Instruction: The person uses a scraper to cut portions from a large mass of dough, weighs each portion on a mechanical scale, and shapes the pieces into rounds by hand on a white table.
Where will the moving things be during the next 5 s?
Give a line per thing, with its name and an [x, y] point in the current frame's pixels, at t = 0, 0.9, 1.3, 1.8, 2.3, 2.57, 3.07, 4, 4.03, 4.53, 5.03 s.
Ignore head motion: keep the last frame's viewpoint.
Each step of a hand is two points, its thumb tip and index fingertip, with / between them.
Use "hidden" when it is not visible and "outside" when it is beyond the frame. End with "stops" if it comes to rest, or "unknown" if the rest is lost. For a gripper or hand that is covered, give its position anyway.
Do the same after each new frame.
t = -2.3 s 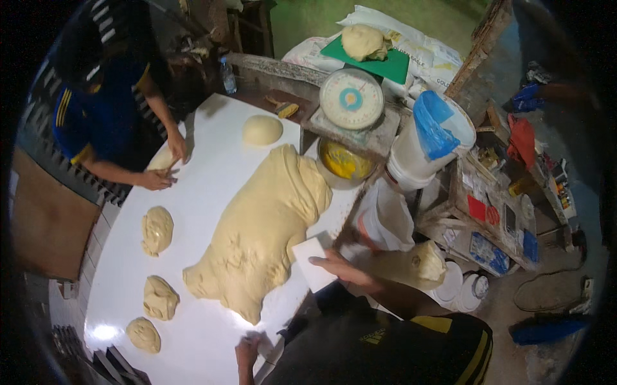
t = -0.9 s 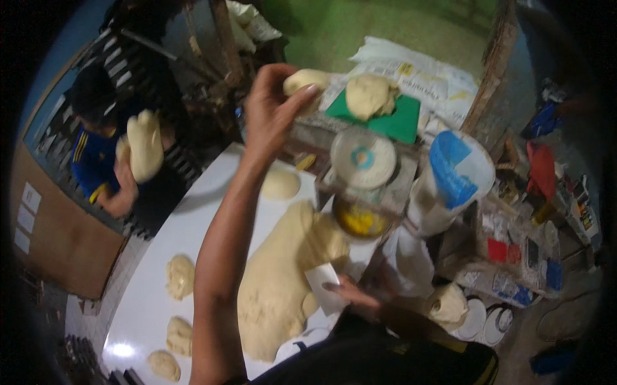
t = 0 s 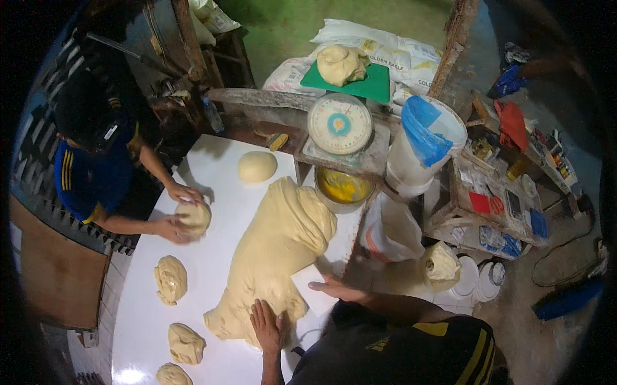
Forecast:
white dough scraper: [313, 289] [330, 248] [351, 239] [325, 267] [402, 138] [399, 89] [388, 158] [364, 68] [362, 66] [281, 157] [249, 306]
dough portion: [341, 64] [341, 64] [337, 60] [337, 64] [337, 64] [337, 64] [337, 64] [332, 75] [331, 73] [239, 205] [153, 337]
left hand: [279, 314]/[261, 301] [258, 171]/[252, 157] [335, 75]/[312, 53] [266, 268]/[266, 265] [285, 110]/[274, 85] [343, 73]/[331, 60] [259, 233]/[258, 224] [284, 61]/[293, 74] [280, 61]/[289, 74] [189, 229]/[205, 195] [128, 319]/[126, 342]
right hand: [309, 284]/[311, 284] [330, 239]/[324, 244] [355, 232]/[349, 235] [326, 261]/[322, 262] [401, 132]/[396, 130] [403, 82]/[397, 80] [388, 151]/[384, 148] [358, 58]/[358, 57] [348, 58]/[349, 55] [272, 159]/[261, 153] [242, 303]/[244, 300]

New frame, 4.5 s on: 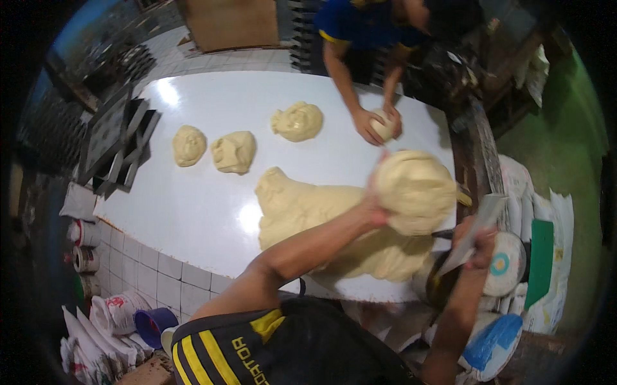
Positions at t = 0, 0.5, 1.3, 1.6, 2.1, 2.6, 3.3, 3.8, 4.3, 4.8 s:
white dough scraper: [474, 231] [308, 220] [305, 185] [293, 212] [285, 224] [298, 214] [395, 284] [385, 289] [320, 277] [265, 242]
dough portion: [415, 192] [229, 115] stops
dough portion: hidden hidden [265, 216] [261, 219] [250, 218] [256, 198] [554, 255] [549, 257] stops
left hand: [385, 148]/[426, 160] [240, 87]/[212, 88] [256, 204]/[260, 198] [265, 207]/[266, 194] [237, 210]/[233, 196] [243, 175]/[264, 182] [571, 228]/[561, 240] [459, 206]/[459, 199] [256, 264]/[251, 262] [262, 251]/[261, 246]
right hand: [474, 224]/[473, 207] [309, 214]/[311, 212] [304, 182]/[311, 186] [290, 211]/[301, 212] [283, 219]/[295, 225] [305, 208]/[298, 204] [401, 283]/[394, 279] [393, 286]/[388, 279] [322, 275]/[340, 269] [267, 253]/[275, 244]

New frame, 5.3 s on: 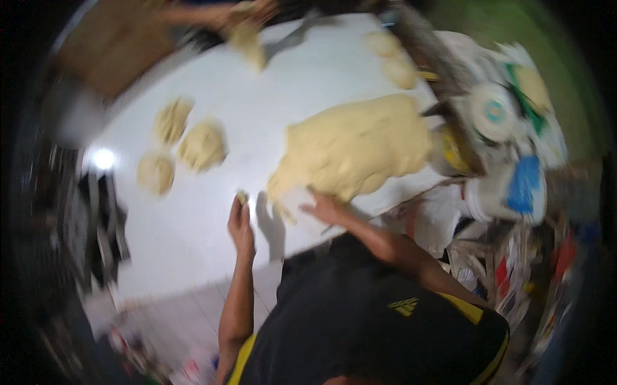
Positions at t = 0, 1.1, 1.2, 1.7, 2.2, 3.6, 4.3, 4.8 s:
white dough scraper: [301, 204] [371, 189] [357, 192] [444, 152] [546, 126] [280, 150] [310, 171] [307, 191]
dough portion: [532, 89] [532, 89] [532, 89] [532, 89] [526, 98] [245, 109] stops
dough portion: hidden hidden hidden hidden hidden [298, 199] [286, 220] [280, 203]
left hand: [245, 206]/[240, 195] [312, 189]/[307, 167] [313, 195]/[309, 175] [312, 173]/[315, 162] [522, 58]/[519, 62] [293, 172]/[285, 171] [259, 230]/[249, 223] [259, 192]/[266, 185]
right hand: [300, 207]/[309, 184] [371, 187]/[371, 180] [358, 190]/[362, 180] [446, 151]/[451, 145] [547, 109]/[550, 108] [287, 153]/[292, 150] [306, 166]/[310, 162] [301, 183]/[298, 188]

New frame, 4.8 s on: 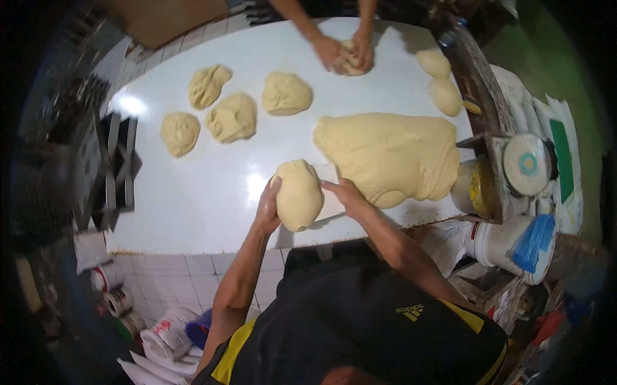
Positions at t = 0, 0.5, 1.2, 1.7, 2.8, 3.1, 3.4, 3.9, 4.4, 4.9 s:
white dough scraper: [328, 191] [441, 192] [447, 215] [379, 226] [358, 189] [414, 196] [440, 202] [397, 211] [371, 219] [557, 206]
dough portion: [298, 194] [538, 119] [568, 152] stops
small dough piece: hidden hidden hidden hidden [325, 152] [531, 84] hidden hidden hidden hidden
left hand: [280, 179]/[288, 174] [554, 89]/[551, 102] [571, 119]/[564, 111] [310, 228]/[301, 228] [321, 148]/[323, 141] [535, 82]/[530, 73] [567, 168]/[577, 154] [309, 206]/[310, 200] [335, 192]/[326, 196] [386, 135]/[376, 104]
right hand: [323, 180]/[319, 185] [445, 186]/[439, 183] [453, 212]/[443, 209] [380, 221]/[381, 218] [358, 187]/[359, 188] [416, 191]/[414, 189] [445, 201]/[440, 199] [399, 206]/[401, 204] [372, 216]/[376, 211] [568, 203]/[568, 202]

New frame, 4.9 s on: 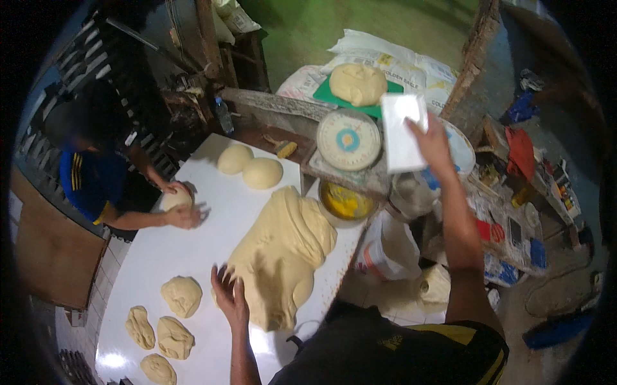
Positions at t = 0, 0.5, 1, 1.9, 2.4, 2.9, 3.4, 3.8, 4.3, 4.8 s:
white dough scraper: [405, 133] [387, 84] [395, 87] [280, 173] [261, 270] [280, 272] [237, 274] [267, 285] [256, 288] [239, 307]
dough portion: [358, 84] [352, 86] [258, 204] [281, 218] [165, 266] [175, 215] stops
dough portion: hidden hidden hidden hidden hidden hidden [234, 311] [241, 315] [228, 336] [208, 330]
left hand: [238, 280]/[215, 266] [310, 81]/[326, 85] [244, 195]/[260, 180] [253, 226]/[266, 210] [139, 281]/[143, 265] [245, 266]/[233, 255] [243, 302]/[244, 301] [239, 299]/[228, 292] [228, 333]/[226, 336] [198, 328]/[209, 313]
right hand: [408, 118]/[410, 113] [366, 71]/[360, 66] [391, 80]/[396, 76] [273, 172]/[278, 166] [259, 267]/[262, 260] [276, 269]/[278, 265] [241, 276]/[246, 272] [261, 283]/[267, 278] [249, 287]/[259, 283] [235, 300]/[233, 302]

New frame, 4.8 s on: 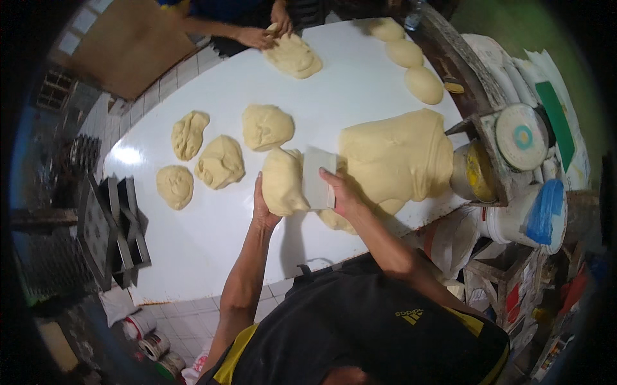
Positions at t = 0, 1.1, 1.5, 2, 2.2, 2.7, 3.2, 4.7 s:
white dough scraper: [319, 178] [454, 206] [408, 230] [485, 200] [584, 160] [572, 102] [493, 174] [388, 193]
dough portion: [284, 182] [563, 117] [563, 117] [563, 117] [563, 117] [551, 93] [339, 152] [248, 241]
left hand: [260, 172]/[282, 163] [527, 31]/[508, 9] [304, 233]/[301, 236] [368, 214]/[363, 211] [483, 155]/[478, 122] [534, 69]/[536, 80] [294, 153]/[313, 132] [332, 191]/[321, 171]
right hand: [322, 169]/[315, 169] [454, 203]/[444, 200] [409, 223]/[404, 221] [483, 197]/[493, 184] [583, 155]/[583, 154] [574, 94]/[568, 83] [492, 166]/[482, 155] [549, 105]/[552, 98]

